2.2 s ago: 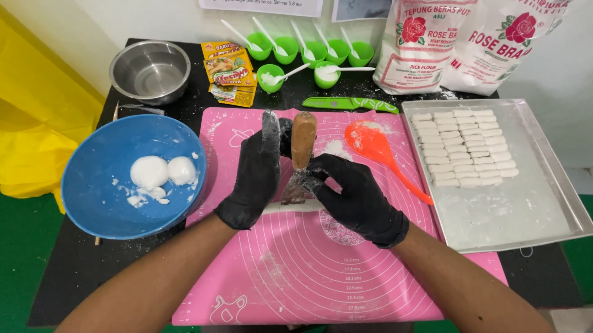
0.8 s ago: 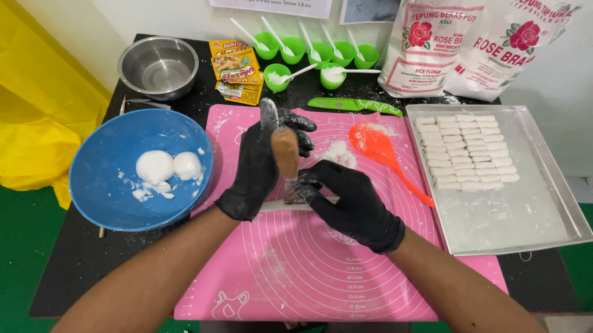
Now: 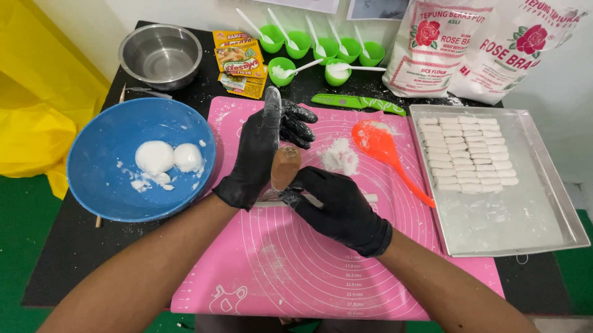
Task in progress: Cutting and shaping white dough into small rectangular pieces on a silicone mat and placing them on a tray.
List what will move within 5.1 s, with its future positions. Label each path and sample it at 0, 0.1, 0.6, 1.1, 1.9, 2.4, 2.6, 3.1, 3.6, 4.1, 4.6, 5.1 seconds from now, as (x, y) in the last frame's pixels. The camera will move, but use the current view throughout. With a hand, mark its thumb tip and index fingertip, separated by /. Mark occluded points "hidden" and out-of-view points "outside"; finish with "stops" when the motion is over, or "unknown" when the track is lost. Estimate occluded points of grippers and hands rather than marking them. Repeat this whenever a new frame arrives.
wooden-handled metal scraper: (284, 174) (284, 174) (280, 174) (252, 193) (375, 103) (374, 118) (381, 130) (387, 153) (389, 166) (386, 169) (385, 174) (384, 175)
left hand: (280, 118)/(284, 104) (282, 117)/(290, 107) (281, 99)/(317, 117) (278, 92)/(313, 114) (309, 118)/(312, 110) (344, 163)/(345, 176) (346, 170)/(348, 181) (361, 186)/(364, 178) (354, 199)/(359, 183) stops
right hand: (291, 193)/(289, 192) (291, 193)/(290, 192) (291, 193)/(290, 191) (280, 202)/(274, 191) (370, 132)/(378, 126) (370, 149)/(374, 133) (373, 146)/(374, 126) (373, 179)/(379, 153) (374, 189)/(374, 169) (371, 190)/(373, 172) (369, 194)/(368, 174) (367, 196)/(365, 174)

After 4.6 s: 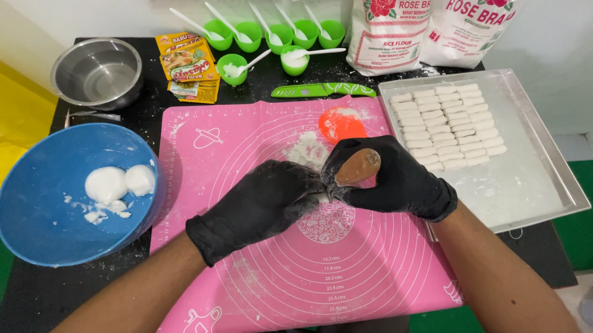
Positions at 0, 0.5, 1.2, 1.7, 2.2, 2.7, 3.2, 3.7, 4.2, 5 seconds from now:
wooden-handled metal scraper: (349, 172) (349, 173) (346, 168) (357, 145) (335, 168) (332, 170) (332, 170) (331, 171) (328, 175) (325, 176)
left hand: (319, 201)/(326, 187) (321, 203)/(328, 187) (320, 203)/(320, 194) (307, 171)/(309, 153) (292, 177)/(292, 179) (292, 178)/(286, 184) (292, 179)/(286, 185) (294, 179)/(288, 184) (295, 181)/(287, 184) (296, 186)/(289, 186)
right hand: (334, 196)/(332, 175) (334, 199)/(329, 175) (333, 189)/(329, 168) (339, 162)/(337, 145) (320, 188)/(314, 165) (320, 190)/(312, 165) (320, 190)/(312, 167) (322, 191)/(315, 173) (318, 199)/(313, 173) (311, 197)/(304, 174)

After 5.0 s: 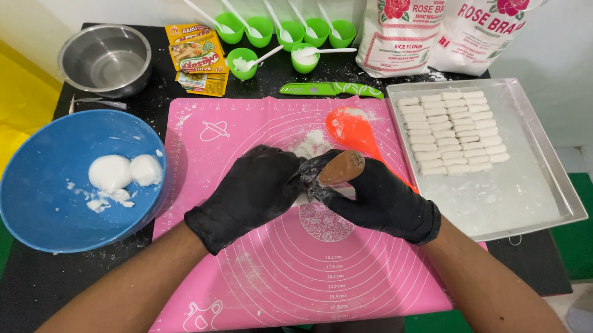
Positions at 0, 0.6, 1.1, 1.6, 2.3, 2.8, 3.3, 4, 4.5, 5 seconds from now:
wooden-handled metal scraper: (334, 174) (335, 167) (319, 158) (299, 158) (307, 170) (306, 173) stops
left hand: (303, 183)/(295, 183) (298, 166)/(293, 163) (280, 137)/(297, 137) (283, 138)/(285, 141) (290, 145)/(295, 150) (294, 147)/(294, 148) (293, 146)/(294, 152) (291, 141)/(295, 150) (292, 149)/(293, 155) (292, 141)/(294, 151)
right hand: (319, 195)/(313, 171) (321, 180)/(318, 162) (302, 184)/(296, 160) (292, 181)/(284, 160) (298, 198)/(290, 170) (299, 200)/(289, 171) stops

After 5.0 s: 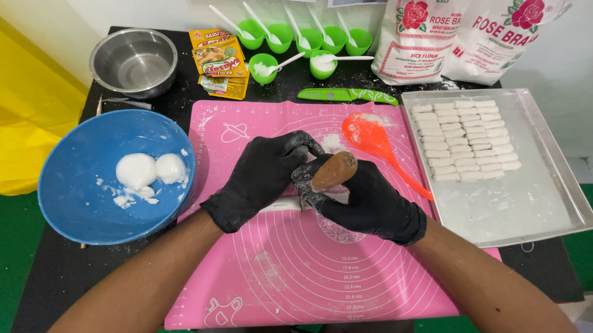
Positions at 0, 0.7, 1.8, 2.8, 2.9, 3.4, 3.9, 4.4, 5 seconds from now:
wooden-handled metal scraper: (324, 178) (324, 179) (317, 175) (300, 186) (299, 185) (300, 184) (298, 185) (292, 180) (291, 173)
left hand: (314, 144)/(315, 154) (315, 147)/(315, 148) (307, 146)/(311, 148) (290, 129)/(307, 130) (289, 128)/(307, 130) (290, 130)/(308, 131) (288, 129)/(306, 131) (281, 120)/(299, 116) (280, 120)/(296, 116)
right hand: (316, 202)/(309, 177) (310, 205)/(307, 178) (311, 196)/(305, 174) (285, 200)/(277, 177) (284, 202)/(275, 176) (284, 203)/(276, 178) (282, 203)/(277, 181) (278, 203)/(273, 181) (284, 191)/(279, 169)

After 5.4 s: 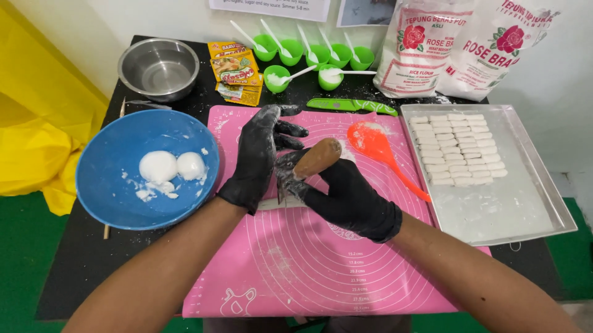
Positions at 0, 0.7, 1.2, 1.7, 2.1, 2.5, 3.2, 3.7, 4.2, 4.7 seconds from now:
wooden-handled metal scraper: (305, 167) (272, 185) (271, 185) (269, 186) (269, 183) (269, 184) (275, 195) (350, 149) (367, 127) (366, 135)
left hand: (275, 112)/(296, 109) (270, 96)/(288, 99) (270, 98)/(290, 100) (269, 96)/(290, 98) (269, 97)/(290, 100) (271, 99)/(291, 101) (272, 99)/(289, 101) (277, 101)/(292, 104) (326, 145)/(324, 127) (276, 211)/(281, 175)
right hand: (297, 188)/(295, 171) (264, 205)/(257, 187) (267, 204)/(258, 185) (263, 204)/(254, 190) (264, 203)/(257, 188) (262, 203)/(258, 188) (262, 204)/(256, 190) (326, 162)/(332, 137) (359, 140)/(366, 122) (359, 143)/(356, 130)

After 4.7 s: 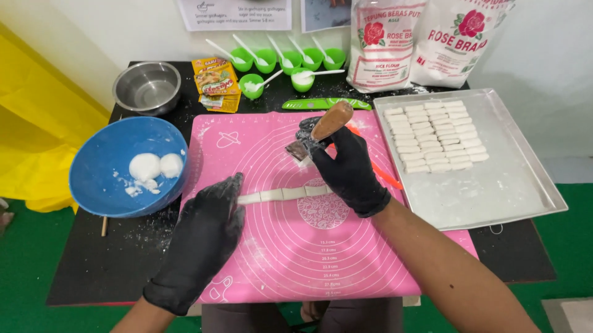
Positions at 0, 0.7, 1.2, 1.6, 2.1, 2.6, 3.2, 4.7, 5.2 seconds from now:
wooden-handled metal scraper: (318, 133) (315, 136) (312, 137) (313, 137) (331, 116) (334, 118) (339, 130) stops
left hand: (239, 209)/(240, 175) (204, 216)/(215, 188) (134, 189)/(124, 167) (127, 185)/(121, 161) (207, 213)/(221, 194) (305, 179)/(304, 164) (305, 183)/(308, 173) stops
right hand: (311, 141)/(308, 129) (319, 150)/(316, 145) (316, 151)/(311, 146) (314, 149)/(310, 141) (327, 130)/(329, 107) (329, 130)/(332, 98) (342, 143)/(345, 126) (336, 140)/(338, 127) (327, 143)/(331, 133)

